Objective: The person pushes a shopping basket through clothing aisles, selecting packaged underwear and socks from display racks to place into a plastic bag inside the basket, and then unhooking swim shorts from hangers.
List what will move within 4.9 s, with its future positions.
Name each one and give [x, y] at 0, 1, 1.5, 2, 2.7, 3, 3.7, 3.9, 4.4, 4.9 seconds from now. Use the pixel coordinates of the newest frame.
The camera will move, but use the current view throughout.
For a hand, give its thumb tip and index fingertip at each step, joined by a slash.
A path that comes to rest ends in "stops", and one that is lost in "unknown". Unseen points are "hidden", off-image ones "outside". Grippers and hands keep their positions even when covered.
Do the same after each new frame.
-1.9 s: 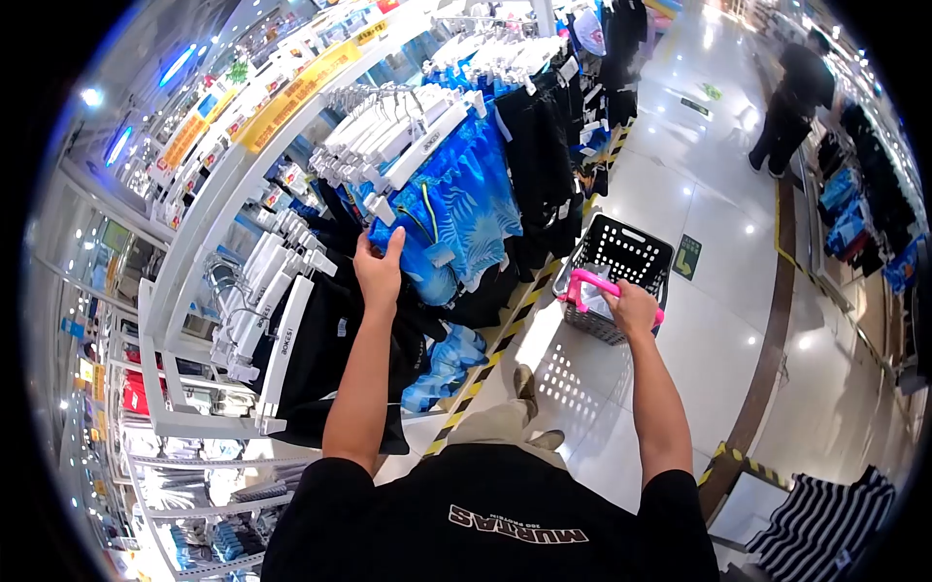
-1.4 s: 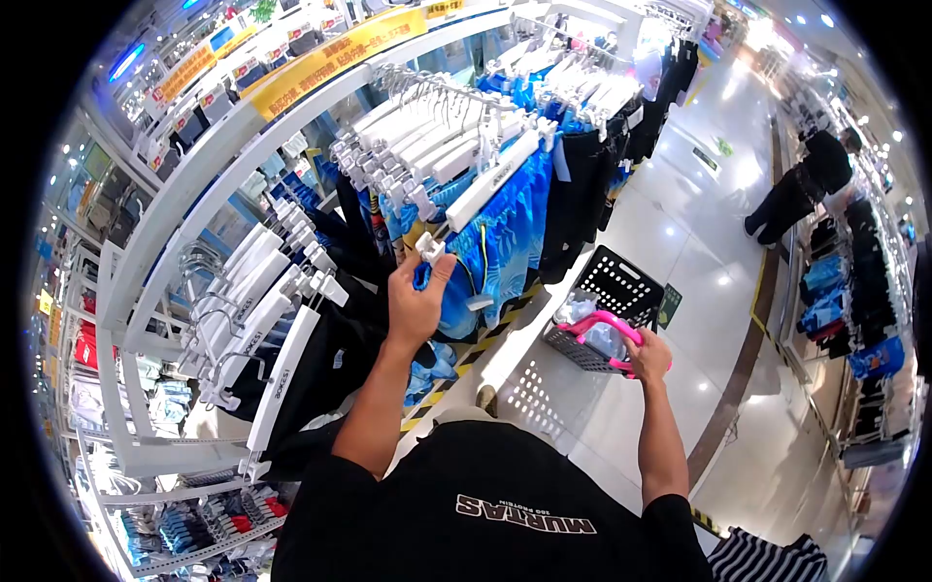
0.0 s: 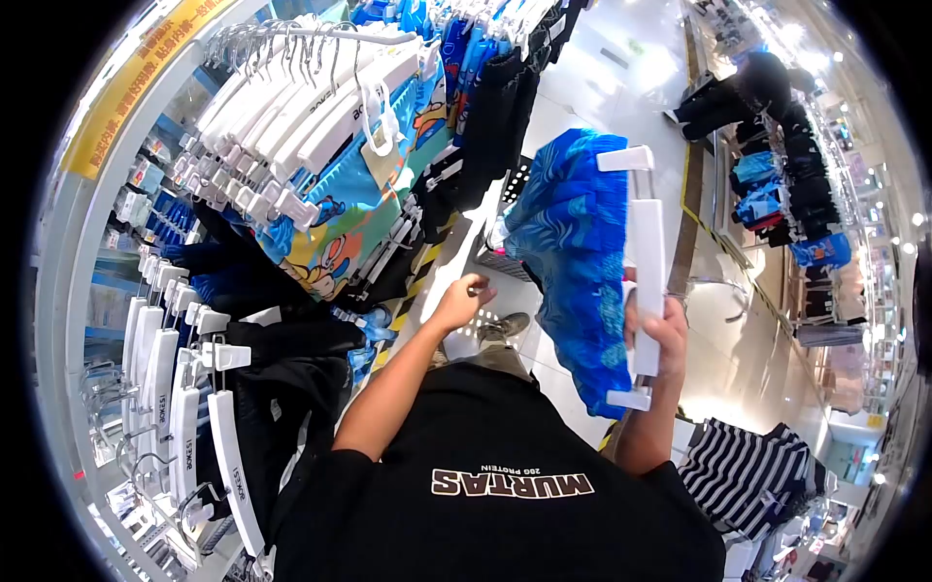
black shopping basket with pink handle: [510, 226] [510, 226] [510, 226] [510, 226] [510, 226] [563, 206] [603, 169] [612, 160] [622, 144] [611, 130]
blue leaf-print swim shorts on hanger: [582, 262] [609, 269] [597, 255] [448, 245] [398, 197] stops
black swim shorts on hanger: [495, 124] [495, 124] [495, 124] [495, 124] [495, 124] [495, 124] [495, 124] [494, 102] [498, 90] [518, 96]
left hand: [496, 292]/[484, 277] [581, 304]/[577, 292] [592, 334]/[585, 324] [405, 287]/[399, 283] [411, 321]/[414, 321] [446, 306]/[443, 305] [582, 49]/[582, 23] [536, 44]/[528, 20] [538, 32]/[531, 19] [554, 4]/[535, 8]
right hand: [651, 319]/[626, 270] [686, 295]/[667, 248] [674, 297]/[652, 241] [491, 147]/[458, 124] [477, 190]/[465, 178] [582, 245]/[591, 235] [596, 199]/[607, 212] [600, 174]/[608, 187] [606, 140]/[612, 154] [608, 122]/[615, 115]

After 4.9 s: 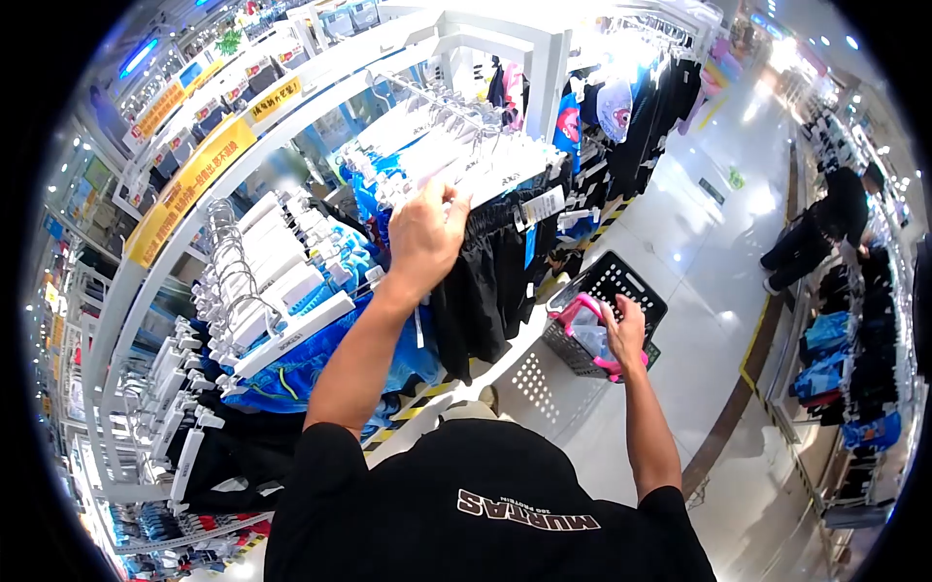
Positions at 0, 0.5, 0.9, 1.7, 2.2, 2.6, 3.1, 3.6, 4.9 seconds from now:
black shopping basket with pink handle: [606, 316] [611, 264] [611, 264] [611, 264] [611, 264] [611, 264] [644, 276] [672, 279] [703, 224]
black swim shorts on hanger: [495, 269] [541, 299] [626, 282] [601, 330] [503, 310] [465, 289] [499, 252] stops
left hand: [467, 195]/[452, 200] [559, 368]/[556, 331] [539, 322]/[531, 308] [536, 323]/[546, 307] [512, 321]/[515, 316] [481, 344]/[479, 341] [475, 382]/[472, 382] [623, 304]/[617, 286] [646, 287]/[641, 293]
right hand: [604, 306]/[619, 296] [560, 270]/[555, 259] [690, 324]/[652, 316] [697, 292]/[671, 264] [520, 196]/[514, 188] [491, 190]/[485, 190] [604, 295]/[617, 285] [624, 327]/[635, 331] [693, 249]/[700, 256]

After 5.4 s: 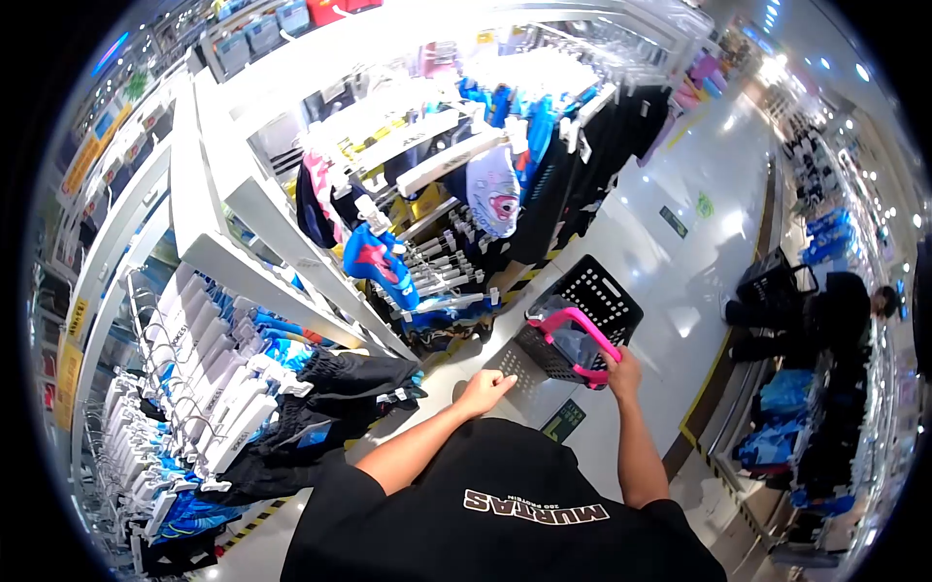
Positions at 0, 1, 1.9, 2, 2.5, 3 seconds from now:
black shopping basket with pink handle: [580, 320] [562, 299] stops
hanger with blue and lavender swim caps: [443, 182] [503, 209] [580, 288] [551, 267] [447, 223] [444, 176]
left hand: [514, 380]/[497, 393] [426, 295]/[431, 285] [508, 332]/[507, 328] [500, 325]/[503, 321] [465, 309]/[445, 285] [469, 319]/[472, 324]
right hand: [601, 351]/[612, 359] [531, 158]/[513, 153] [608, 255]/[574, 222] [569, 235]/[548, 216] [455, 161]/[453, 176] [544, 239]/[542, 241]

